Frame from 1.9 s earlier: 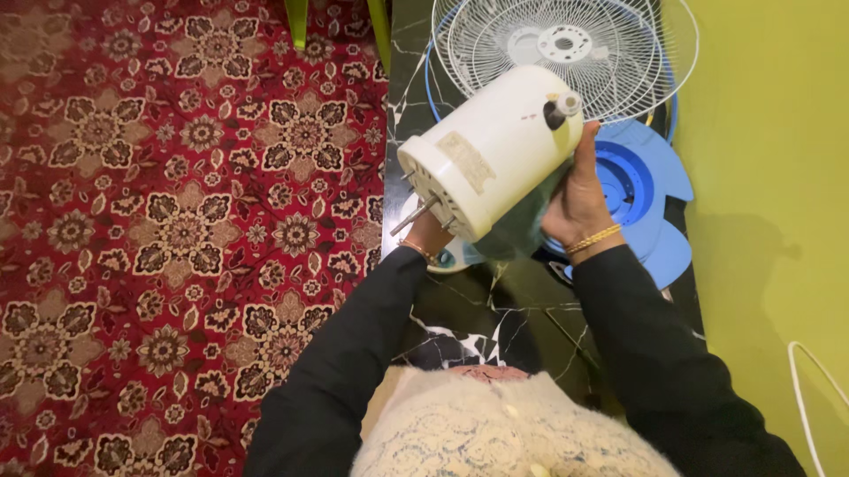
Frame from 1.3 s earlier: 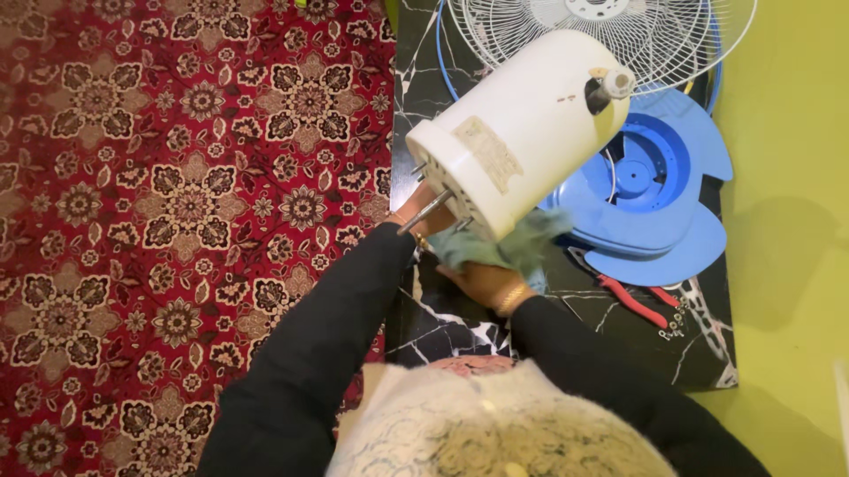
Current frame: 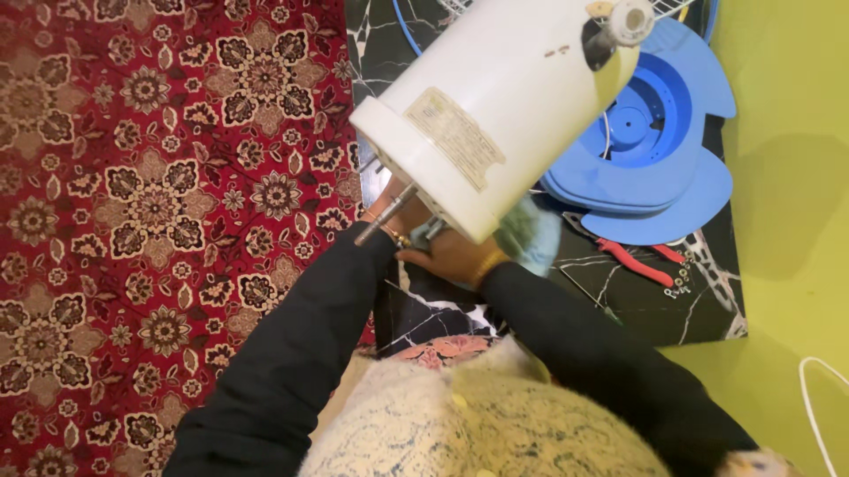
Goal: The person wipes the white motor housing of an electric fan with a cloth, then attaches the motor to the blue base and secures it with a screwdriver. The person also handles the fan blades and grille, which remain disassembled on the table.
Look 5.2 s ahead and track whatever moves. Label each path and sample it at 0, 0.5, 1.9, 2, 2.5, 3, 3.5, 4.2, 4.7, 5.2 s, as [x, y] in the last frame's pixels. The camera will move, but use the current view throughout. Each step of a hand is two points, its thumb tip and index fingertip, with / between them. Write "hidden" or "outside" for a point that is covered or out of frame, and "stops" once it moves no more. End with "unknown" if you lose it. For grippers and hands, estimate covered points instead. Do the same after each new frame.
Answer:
white fan motor housing with stand: [501, 95] [504, 95] [517, 96] [510, 94] [482, 98] [474, 92] [455, 78] [465, 83] [489, 95] [487, 98]
light blue cloth: [527, 236] [532, 232] [537, 241] [541, 237] [553, 226] [556, 220] [542, 200] [535, 206] [543, 214] [538, 219]
left hand: [433, 157]/[454, 152] [451, 165]/[461, 141] [451, 178]/[461, 156] [454, 178]/[457, 148] [446, 173]/[451, 149] [442, 172]/[445, 148] [437, 167]/[438, 143] [435, 167]/[441, 151] [441, 167]/[450, 147] [442, 171]/[449, 150]
right hand: [400, 257]/[443, 258] [466, 254]/[469, 257] [456, 244]/[467, 238] [460, 217]/[457, 202] [469, 218]/[463, 209] [469, 213]/[469, 215] [474, 205]/[478, 192] [470, 231]/[471, 222] [462, 177]/[458, 165] [452, 222]/[455, 213]

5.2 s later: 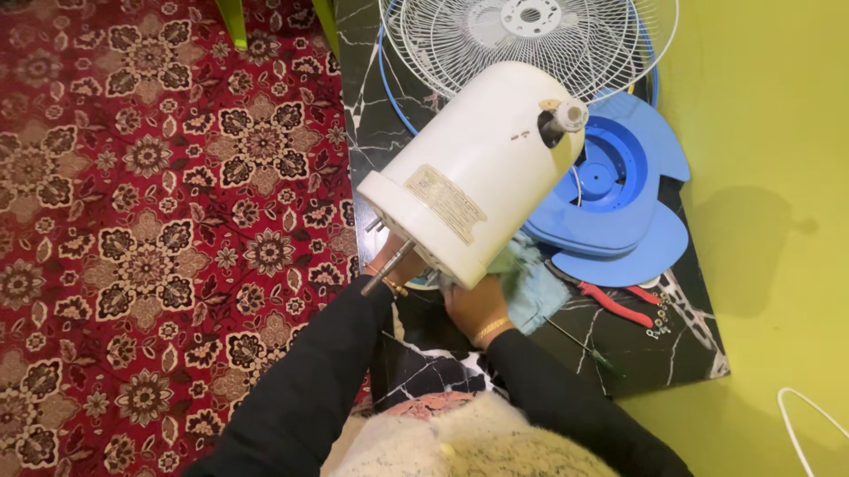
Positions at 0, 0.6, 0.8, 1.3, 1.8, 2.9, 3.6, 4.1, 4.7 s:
white fan motor housing with stand: [475, 172] [471, 167] [467, 167] [483, 173] [474, 179] [487, 161] [518, 147] [542, 124] [566, 134]
light blue cloth: [528, 281] [531, 273] [534, 258] [538, 268] [530, 280] [463, 316] [396, 236] [418, 213] [400, 186]
left hand: [437, 237]/[442, 218] [438, 231]/[443, 212] [438, 231]/[443, 212] [447, 228]/[452, 210] [379, 268]/[420, 216] [409, 278]/[412, 272] [445, 219]/[441, 205] [406, 216]/[409, 198] [421, 211]/[422, 183]
right hand: [448, 286]/[451, 277] [454, 280]/[459, 281] [455, 226]/[448, 219] [461, 236]/[455, 230] [453, 270]/[451, 261] [478, 250]/[470, 230] [427, 228]/[418, 197] [436, 209]/[434, 173] [442, 219]/[451, 184]

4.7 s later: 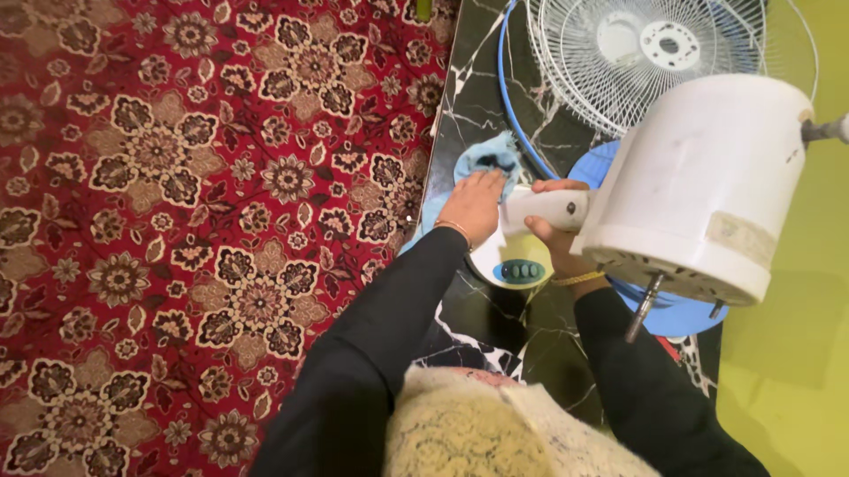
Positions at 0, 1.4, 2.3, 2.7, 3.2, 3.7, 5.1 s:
light blue cloth: [478, 172] [453, 205] [458, 221] [454, 211] [455, 235] [454, 220] [455, 206]
left hand: [490, 204]/[499, 178] [492, 233]/[494, 210] [481, 260]/[497, 248] [488, 258]/[491, 255] [493, 267]/[497, 263] [492, 264]/[499, 257] [475, 242]/[488, 231]

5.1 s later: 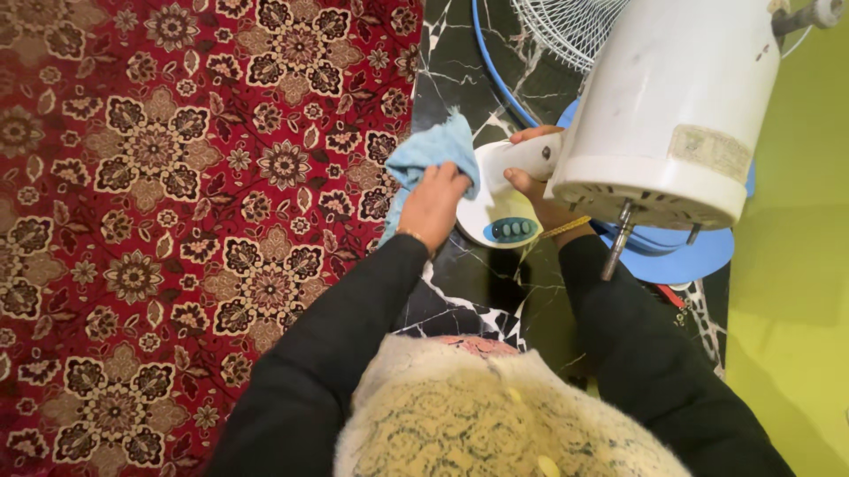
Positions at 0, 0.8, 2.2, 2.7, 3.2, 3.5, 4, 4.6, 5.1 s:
white fan motor housing with stand: [670, 113] [677, 112] [650, 99] [613, 103] [577, 97] [554, 90] [546, 88] [526, 81] [526, 81]
light blue cloth: [431, 159] [418, 180] [430, 179] [466, 165] [418, 219] [422, 220] [425, 223] [437, 287] [539, 296]
blue fan base: [643, 241] [643, 241] [643, 241] [643, 241] [643, 241] [643, 241] [643, 241] [640, 175] [628, 174]
left hand: [455, 196]/[468, 183] [471, 187]/[477, 179] [460, 228]/[476, 209] [538, 202]/[543, 128] [529, 181]/[531, 144] [527, 182]/[529, 155] [473, 218]/[479, 180] [494, 295]/[503, 278] [524, 320]/[529, 299]
right hand: [506, 174]/[528, 137] [503, 176]/[525, 139] [504, 176]/[524, 139] [718, 185]/[681, 84] [692, 216]/[684, 57] [705, 201]/[656, 35] [635, 181]/[601, 131] [580, 232]/[612, 194] [585, 243]/[615, 198]

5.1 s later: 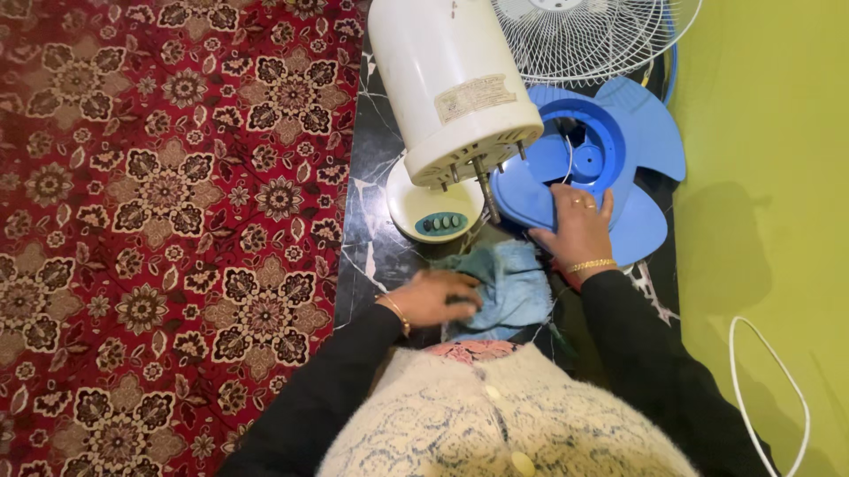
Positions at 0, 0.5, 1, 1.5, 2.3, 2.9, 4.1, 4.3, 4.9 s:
white fan motor housing with stand: [451, 86] [454, 80] [513, 65] [545, 7] [389, 76] [411, 112] [408, 104] [424, 105] [535, 119]
light blue cloth: [497, 289] [475, 297] stops
blue fan base: [564, 166] [551, 213] [522, 261] [443, 231] [440, 240] stops
white power cord: [734, 371] [734, 371] [734, 371] [734, 371] [557, 121] [589, 79] [544, 125] [412, 107] [412, 107]
left hand: [472, 307]/[478, 288] [453, 182]/[442, 158] [464, 90]/[448, 55] [496, 81]/[476, 42] [397, 151]/[387, 129] [409, 153]/[401, 132] [419, 164]/[418, 142] [420, 165]/[421, 142] [389, 139]/[383, 133]
right hand: [535, 234]/[555, 190] [531, 294]/[542, 245] [534, 330]/[522, 280] [448, 283]/[442, 234] [499, 135]/[488, 124] [503, 93]/[486, 96] [460, 141]/[457, 128] [444, 166]/[443, 152] [465, 158]/[464, 142]

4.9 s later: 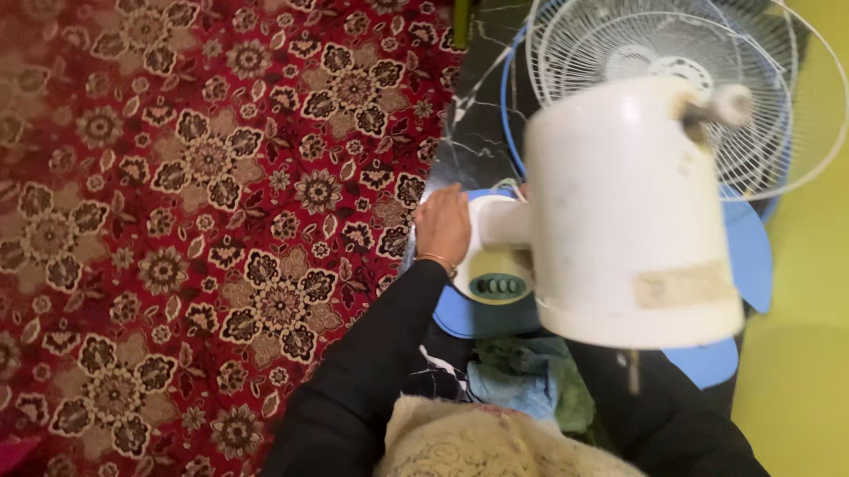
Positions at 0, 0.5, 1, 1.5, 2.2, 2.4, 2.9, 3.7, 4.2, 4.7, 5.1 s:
white fan motor housing with stand: [630, 215] [674, 260] [675, 282] [636, 218] [591, 273] [592, 233] [575, 213] [547, 206] [542, 276] [540, 230] [553, 174]
left hand: [464, 198]/[458, 187] [473, 196]/[463, 191] [477, 198]/[466, 198] [480, 213]/[466, 193] [486, 215]/[482, 191] [484, 218]/[479, 195] [485, 233]/[483, 196] [477, 193]/[468, 186] [474, 197]/[470, 193] [477, 186]/[468, 167] [474, 214]/[466, 188]
right hand: [534, 225]/[537, 206] [524, 208]/[525, 187] [528, 200]/[528, 192] [536, 243]/[536, 235] [528, 253]/[528, 244] [529, 259]/[530, 249] [531, 263]/[532, 252] [538, 257]/[539, 244] [540, 250]/[541, 236] [541, 249]/[543, 233] [533, 263]/[534, 245]

